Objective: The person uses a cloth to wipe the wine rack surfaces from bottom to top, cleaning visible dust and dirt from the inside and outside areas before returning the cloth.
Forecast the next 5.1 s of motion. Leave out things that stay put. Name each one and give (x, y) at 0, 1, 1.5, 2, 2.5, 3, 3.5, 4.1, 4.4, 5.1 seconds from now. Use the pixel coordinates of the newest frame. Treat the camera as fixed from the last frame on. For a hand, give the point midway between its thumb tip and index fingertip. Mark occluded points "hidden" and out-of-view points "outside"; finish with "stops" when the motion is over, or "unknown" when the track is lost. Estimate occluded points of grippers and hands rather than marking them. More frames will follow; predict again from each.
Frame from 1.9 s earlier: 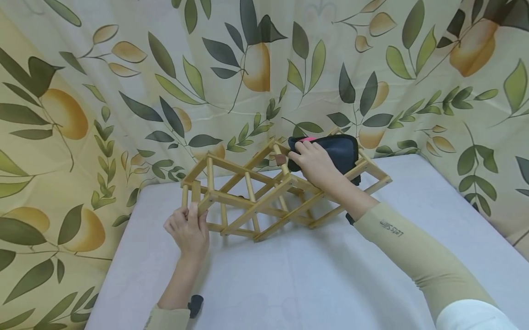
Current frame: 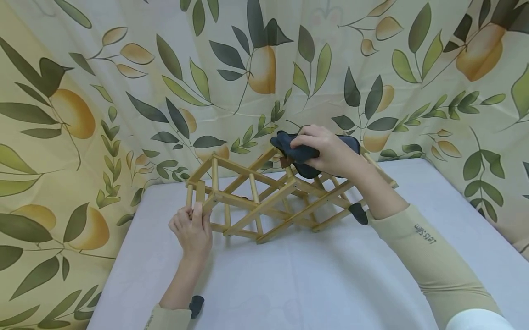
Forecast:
right hand: (305, 155) (295, 169) (297, 168) (296, 169) (295, 162) (295, 152) (296, 159) (297, 158) (294, 151) (293, 162)

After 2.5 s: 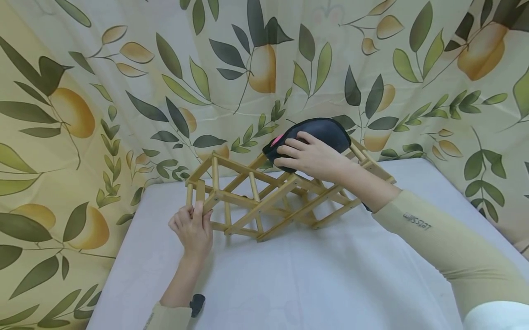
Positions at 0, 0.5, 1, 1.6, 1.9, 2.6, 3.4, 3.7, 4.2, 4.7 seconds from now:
right hand: (296, 161) (295, 152) (296, 158) (297, 158) (294, 150) (294, 162) (291, 154) (294, 168) (288, 145) (291, 163)

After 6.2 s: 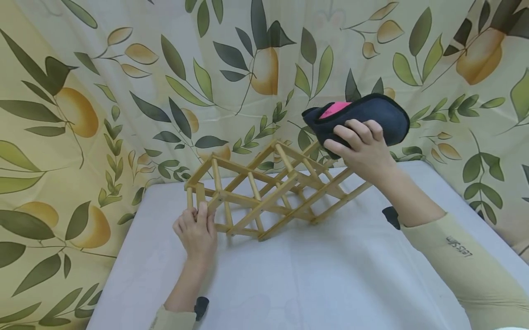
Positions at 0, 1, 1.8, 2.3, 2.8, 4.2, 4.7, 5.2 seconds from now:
wooden lattice wine rack: (279, 191) (280, 184) (280, 183) (281, 183) (284, 185) (310, 191) stops
left hand: (220, 207) (257, 216) (247, 183) (251, 185) (258, 191) (316, 211) (307, 206) (289, 207)
right hand: (341, 140) (383, 165) (388, 173) (391, 178) (390, 179) (394, 180) (398, 180) (403, 179)

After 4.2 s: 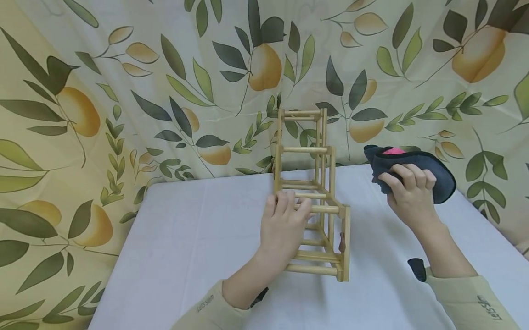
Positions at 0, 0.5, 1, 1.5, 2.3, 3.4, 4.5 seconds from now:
wooden lattice wine rack: (309, 191) (308, 190) (309, 191) (321, 193) (330, 196) (325, 202) (290, 188)
left hand: (316, 210) (306, 205) (289, 207) (313, 214) (351, 230) (310, 177) (306, 182)
right hand: (394, 179) (399, 179) (403, 179) (412, 177) (432, 170) (448, 174) (447, 176)

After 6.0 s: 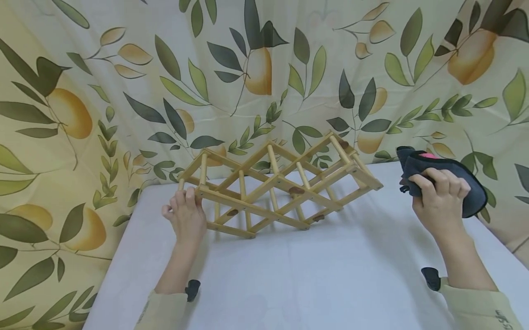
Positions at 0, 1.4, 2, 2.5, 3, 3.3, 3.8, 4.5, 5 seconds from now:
wooden lattice wine rack: (276, 188) (268, 200) stops
left hand: (207, 192) (187, 200) stops
right hand: (424, 178) (374, 166) (357, 164) (351, 168) (347, 166) (349, 164) (356, 163) (349, 164) (349, 164)

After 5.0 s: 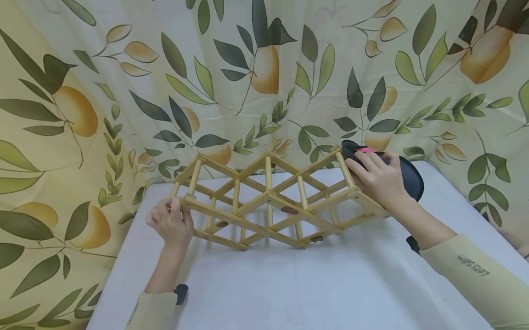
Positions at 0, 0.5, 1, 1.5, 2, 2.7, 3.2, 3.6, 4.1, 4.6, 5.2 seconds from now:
wooden lattice wine rack: (272, 201) (272, 201) (272, 201) (273, 201) (277, 202) (292, 191) stops
left hand: (193, 201) (193, 200) (193, 201) (194, 202) (197, 200) (220, 193) unknown
right hand: (357, 165) (357, 164) (355, 164) (363, 166) (393, 147) (362, 201) (332, 206) (319, 204) (318, 202) (318, 212) (326, 216)

